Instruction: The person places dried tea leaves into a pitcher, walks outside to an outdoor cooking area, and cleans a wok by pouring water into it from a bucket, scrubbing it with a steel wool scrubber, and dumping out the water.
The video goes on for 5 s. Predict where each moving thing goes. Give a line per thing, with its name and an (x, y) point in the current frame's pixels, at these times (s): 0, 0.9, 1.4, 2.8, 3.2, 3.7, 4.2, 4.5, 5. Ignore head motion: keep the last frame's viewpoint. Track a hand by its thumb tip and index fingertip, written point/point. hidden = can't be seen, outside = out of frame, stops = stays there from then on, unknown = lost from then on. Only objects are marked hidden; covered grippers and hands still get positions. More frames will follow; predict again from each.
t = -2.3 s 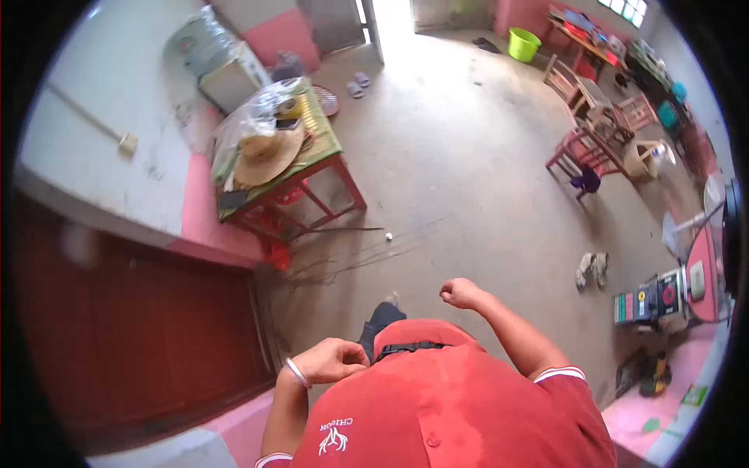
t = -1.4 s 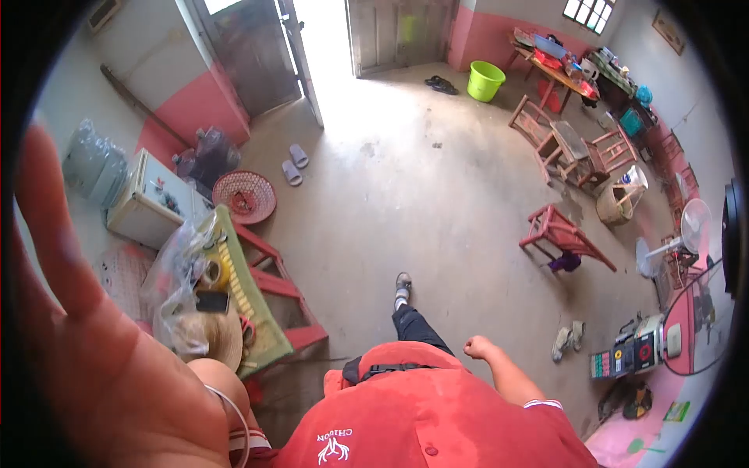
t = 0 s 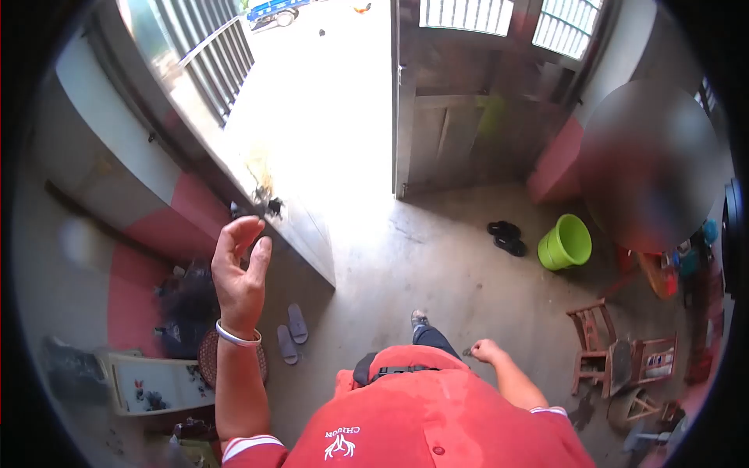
left hand: (267, 241)/(259, 221) (370, 211)/(370, 209) (467, 295)/(465, 296) (639, 359)/(637, 356) (666, 409)/(664, 408) (656, 396)/(655, 395) (688, 359)/(685, 356) (693, 338)/(690, 337) (688, 314)/(686, 315)
right hand: (474, 349)/(473, 349) (492, 281)/(490, 285) (525, 425)/(521, 426) outside (640, 466)/outside (670, 426)/(669, 426) (676, 392)/(674, 396) (687, 357)/(685, 359) (694, 299)/(692, 301)

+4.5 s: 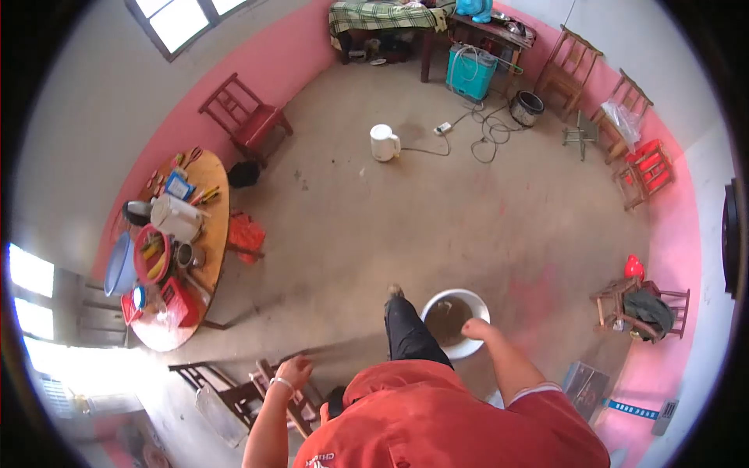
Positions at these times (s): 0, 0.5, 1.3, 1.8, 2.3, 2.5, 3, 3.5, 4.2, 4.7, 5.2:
white electric kettle: (384, 143) (384, 143) (384, 143) (382, 144) (378, 135) (374, 126) (306, 105) (208, 143) (197, 163) (190, 168) (190, 168)
blue and white pouch: (179, 186) (179, 186) (179, 186) (179, 186) (179, 186) (179, 186) (179, 186) (179, 186) (177, 186) (184, 195) (173, 208)
left hand: (313, 367)/(309, 361) (335, 268)/(336, 273) (343, 161)/(344, 165) (363, 165)/(365, 168) (372, 164)/(375, 167) (375, 165)/(378, 168) (332, 191)/(335, 194) (279, 191)/(282, 193) (169, 179)/(169, 178) (169, 193)/(170, 194) (162, 202)/(160, 206)
right hand: (463, 330)/(467, 333) (422, 166)/(433, 167) (390, 136)/(397, 131) (392, 148)/(394, 150) (392, 136)/(392, 137) (389, 125)/(389, 127) (321, 99)/(322, 100) (219, 129)/(221, 132) (204, 150)/(209, 150) (186, 139)/(189, 137) (177, 156)/(172, 158)

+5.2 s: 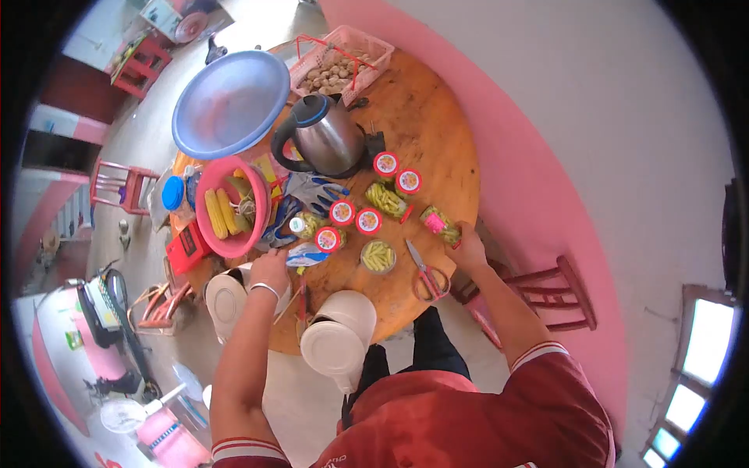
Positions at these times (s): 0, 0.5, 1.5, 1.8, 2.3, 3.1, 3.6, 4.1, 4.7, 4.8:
white electric kettle: (338, 336) (338, 336) (344, 329) (345, 322) stops
pickle jar with red lid and pink label: (440, 225) (429, 145) (405, 146) stops
left hand: (284, 268)/(284, 256) (287, 358)/(275, 345) (366, 383)/(349, 374) (368, 379)/(360, 367) (365, 379)/(365, 367) (363, 387)/(358, 370) (310, 383)/(296, 371) (298, 402)/(300, 401) (303, 401)/(307, 404) (305, 405)/(308, 406)
right hand: (449, 244)/(459, 222) (427, 159)/(429, 134) (388, 305)/(385, 292) (396, 354)/(394, 343) (390, 359)/(391, 348) (357, 358)/(353, 343) (362, 348)/(357, 336) (388, 354)/(386, 353) (415, 379)/(424, 373) (415, 379)/(425, 373)

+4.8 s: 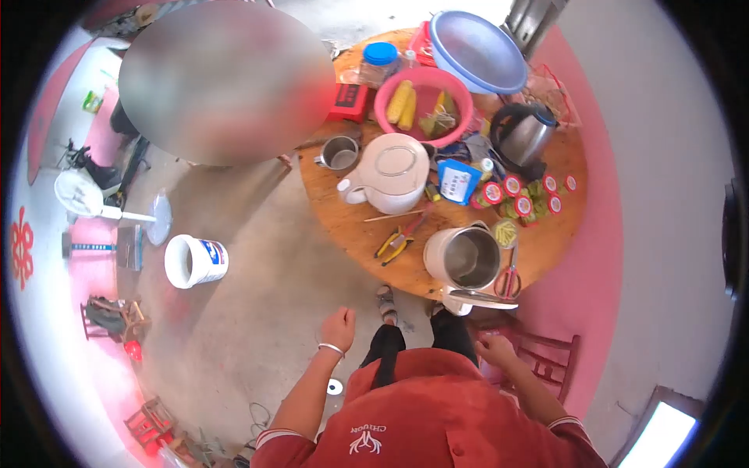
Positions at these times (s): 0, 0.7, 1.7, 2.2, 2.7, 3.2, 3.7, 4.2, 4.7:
left hand: (352, 312)/(347, 316) (358, 449)/(363, 448) outside outside outside outside outside outside outside
right hand: (476, 345)/(481, 346) (427, 360)/(434, 352) outside outside outside outside outside outside outside

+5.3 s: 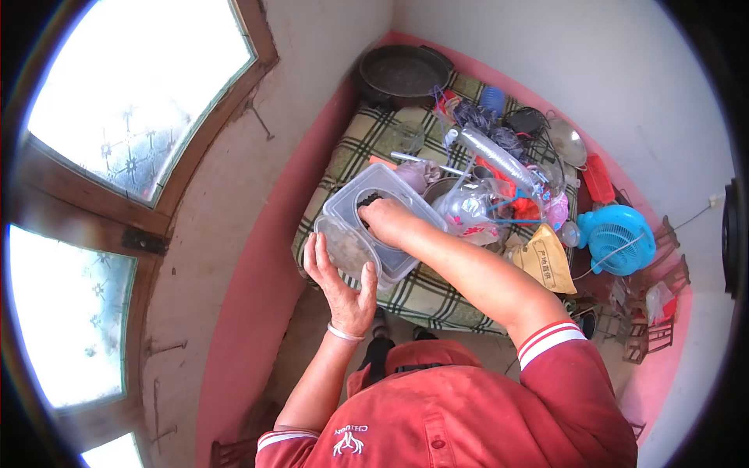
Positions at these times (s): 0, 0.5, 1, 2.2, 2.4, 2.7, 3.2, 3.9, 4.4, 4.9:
clear plastic container lid: (348, 247) (343, 252) (347, 252) (424, 246) (453, 287) hidden hidden hidden hidden hidden
pinch of dried tea leaves: hidden hidden (388, 217) (524, 355) (534, 395) outside outside outside outside hidden
left hand: (370, 265)/(321, 236) (369, 277)/(314, 246) (374, 289)/(323, 252) (424, 276)/(421, 225) (468, 316)/(487, 275) (415, 392)/(426, 385) (421, 442)/(428, 437) outside outside outside
right hand: (368, 229)/(365, 218) (379, 228)/(378, 221) (392, 220)/(388, 212) (532, 359)/(525, 348) (538, 401)/(535, 390) outside outside outside outside unknown

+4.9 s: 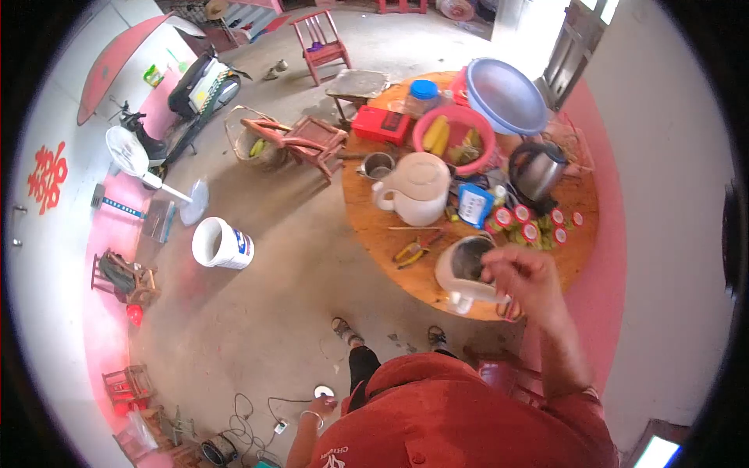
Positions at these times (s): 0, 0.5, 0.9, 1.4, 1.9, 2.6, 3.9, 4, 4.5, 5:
left hand: (334, 403)/(333, 403) (264, 318)/(263, 322) (242, 263)/(242, 274) (219, 231)/(221, 236) (126, 88)/(132, 82) (146, 53)/(151, 46) (253, 30)/(255, 32) (259, 25)/(260, 26) outside outside
right hand: (491, 264)/(481, 261) (280, 243)/(286, 251) (265, 177)/(269, 189) (253, 150)/(257, 154) (237, 136)/(239, 139) (227, 115)/(229, 120) (274, 35)/(275, 36) (279, 31)/(279, 33) (290, 13)/(292, 16) outside

